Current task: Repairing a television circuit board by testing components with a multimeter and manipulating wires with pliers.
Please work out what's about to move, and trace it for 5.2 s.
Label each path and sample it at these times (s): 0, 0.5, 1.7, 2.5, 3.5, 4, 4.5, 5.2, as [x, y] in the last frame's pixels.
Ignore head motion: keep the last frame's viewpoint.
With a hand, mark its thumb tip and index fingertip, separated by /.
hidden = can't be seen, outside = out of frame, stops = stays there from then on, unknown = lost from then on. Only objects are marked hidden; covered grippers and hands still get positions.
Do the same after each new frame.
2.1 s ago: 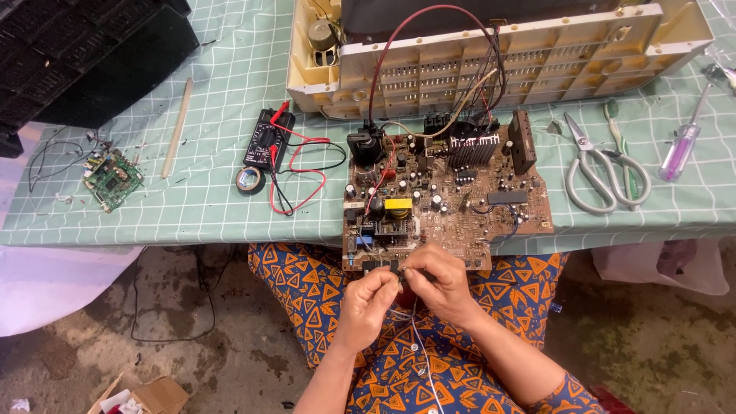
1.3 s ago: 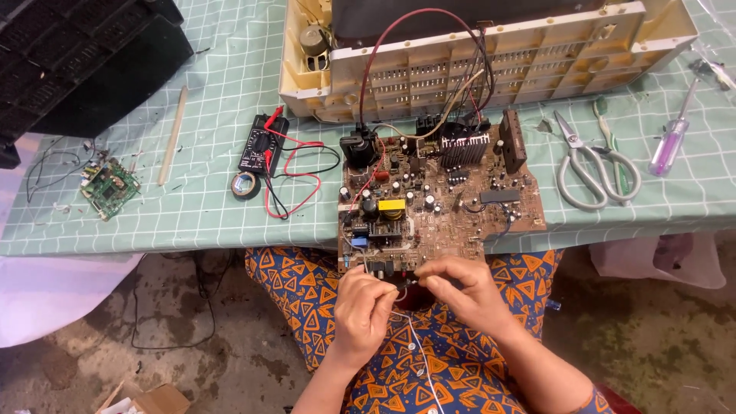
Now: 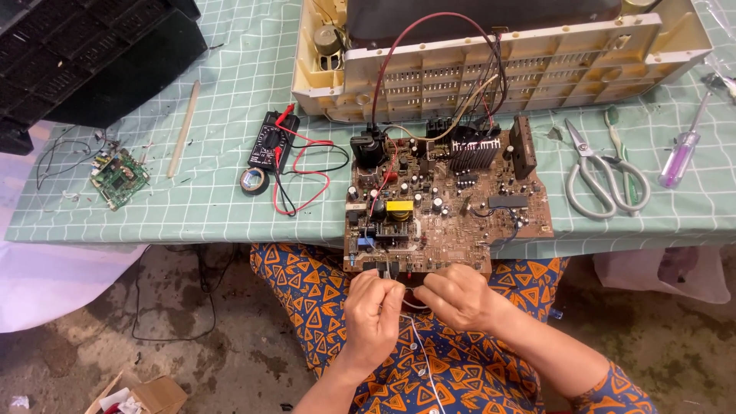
thin grey wire: [408, 294] [375, 292] [407, 275] [410, 282] [406, 268] [409, 260] [404, 249] [388, 272]
left hand: [398, 287]/[401, 298] [350, 259]/[359, 264] [407, 276]/[402, 273] [396, 261]/[398, 273] [405, 270]/[400, 266] [409, 264]/[405, 263] [401, 255]/[399, 259] [381, 276]/[384, 290]
right hand: [427, 286]/[419, 286] [438, 310]/[433, 317] [414, 272]/[416, 271] [431, 320]/[423, 315] [411, 268]/[408, 274] [414, 261]/[415, 268] [410, 241]/[413, 246] [486, 192]/[478, 192]

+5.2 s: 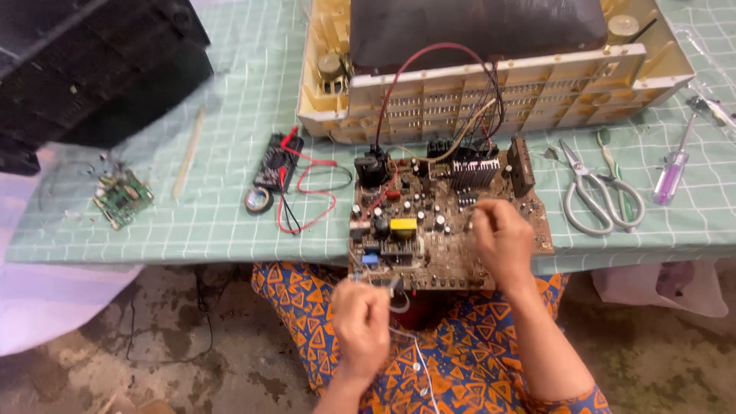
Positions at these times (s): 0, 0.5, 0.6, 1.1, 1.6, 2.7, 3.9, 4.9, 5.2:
thin grey wire: [393, 294] [396, 282] [394, 277] [413, 253] [338, 263] [354, 184] [402, 178] [427, 195] [402, 200]
left hand: [387, 298]/[390, 313] [386, 287]/[390, 278] [384, 283]/[389, 275] [395, 238]/[403, 236] [325, 219]/[334, 219] [350, 146]/[350, 132] [398, 210]/[399, 212] [410, 232]/[416, 230] [400, 223]/[410, 223]
right hand: [485, 214]/[478, 214] [467, 237]/[460, 224] [467, 237]/[458, 223] [432, 268]/[427, 275] [368, 281]/[380, 299] [382, 260]/[369, 275] [420, 214]/[422, 204] [442, 220]/[446, 198] [583, 204]/[603, 188]

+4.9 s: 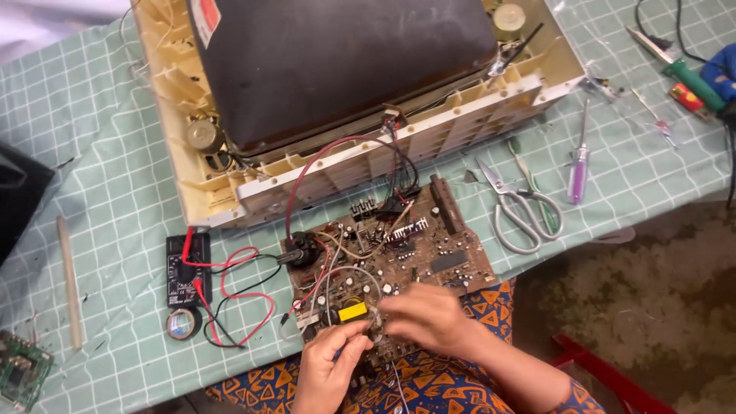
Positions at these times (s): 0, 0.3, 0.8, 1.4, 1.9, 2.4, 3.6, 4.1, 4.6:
grey-handled scissors: [514, 208] [508, 206] [542, 209] [385, 338] [391, 335] [381, 353] [365, 345] [369, 338] [359, 334]
thin grey wire: [368, 290] [343, 298] [320, 311] [291, 326] [296, 323] [280, 328] [286, 317] [274, 321] [283, 318]
left hand: [363, 338]/[368, 326] [350, 331]/[359, 318] [323, 319]/[333, 312] [301, 335]/[304, 329] [299, 328]/[304, 328] [282, 337]/[285, 319] [294, 329]/[306, 302] [281, 328]/[283, 304] [293, 329]/[293, 320]
right hand: [392, 320]/[389, 297] [512, 220]/[526, 200] [539, 221]/[558, 197] [400, 390]/[374, 295] [400, 385]/[386, 298] [394, 392]/[361, 327] [384, 366]/[346, 350] [377, 371]/[355, 301] [362, 375]/[348, 293]

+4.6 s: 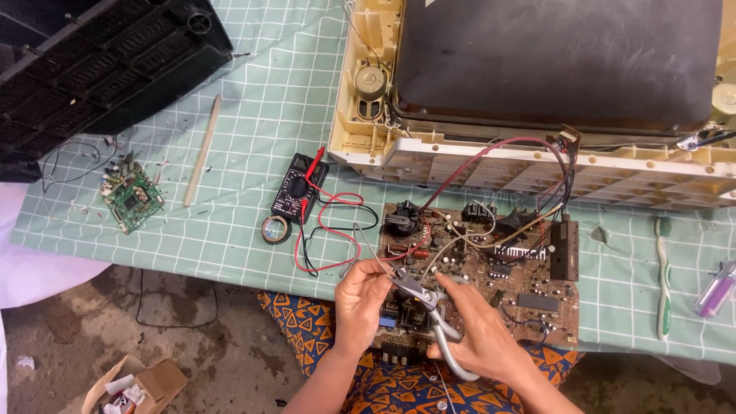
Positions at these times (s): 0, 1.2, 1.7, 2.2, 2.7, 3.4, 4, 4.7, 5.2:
left hand: [388, 279]/[390, 271] [393, 283]/[398, 279] [393, 285]/[400, 280] [393, 285]/[402, 282] [394, 283]/[401, 281] [398, 285]/[405, 284] [398, 282]/[405, 282] [402, 288]/[409, 286] [400, 289]/[409, 287]

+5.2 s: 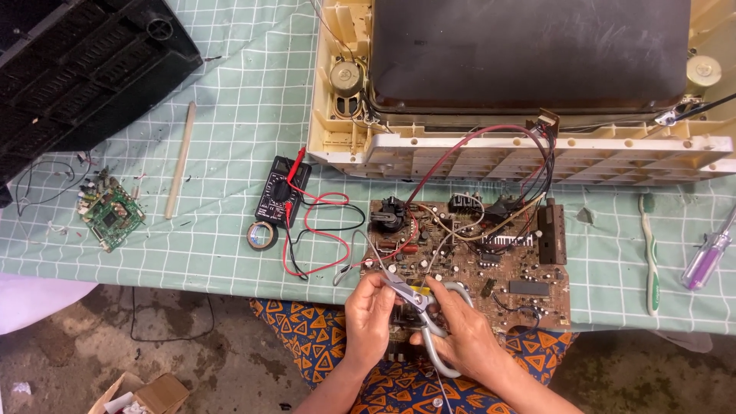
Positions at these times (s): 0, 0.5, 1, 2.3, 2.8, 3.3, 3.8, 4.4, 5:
grey-handled scissors: [425, 315] [429, 316] [619, 300] [618, 244] stops
thin grey wire: [382, 268] [383, 270] [395, 288] [408, 283] [416, 281] [412, 281] [400, 284] [410, 281] [412, 281]
left hand: [391, 289]/[400, 286] [390, 287]/[396, 287] [371, 279]/[380, 279] [406, 301]/[408, 301] [421, 305]/[416, 297] [416, 304]/[416, 296] [401, 296]/[402, 288] [410, 301]/[409, 307] [413, 298]/[410, 296]
right hand: [413, 342]/[431, 280] [420, 360]/[433, 274] [584, 304]/[618, 287] [416, 306]/[414, 292] [426, 292]/[429, 297] [440, 274]/[443, 285] [406, 302]/[410, 298] [430, 298]/[428, 300] [420, 305]/[425, 303]

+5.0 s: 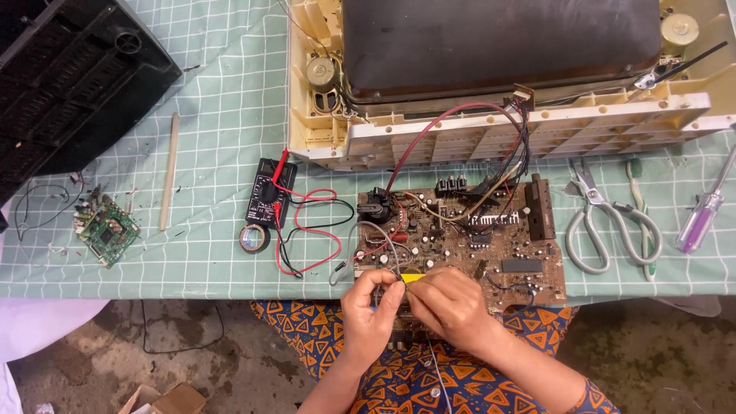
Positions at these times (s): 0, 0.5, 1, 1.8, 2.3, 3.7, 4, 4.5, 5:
thin grey wire: [397, 269] [397, 268] [396, 274] [398, 275] [399, 272] [398, 274] [398, 276] [406, 281] [385, 275]
left hand: [399, 285]/[397, 283] [392, 287]/[395, 285] [401, 292]/[398, 283] [399, 281]/[391, 294] [405, 288]/[403, 287] [399, 295]/[405, 287] [400, 297]/[401, 294] [406, 303]/[405, 300] [386, 295]/[388, 288]
right hand: [407, 292]/[412, 289] [412, 286]/[406, 273] [419, 286]/[418, 286] [411, 290]/[411, 283] [418, 284]/[417, 288] [419, 289]/[416, 280] [425, 288]/[427, 284] [442, 290]/[444, 278] [580, 230]/[619, 208]

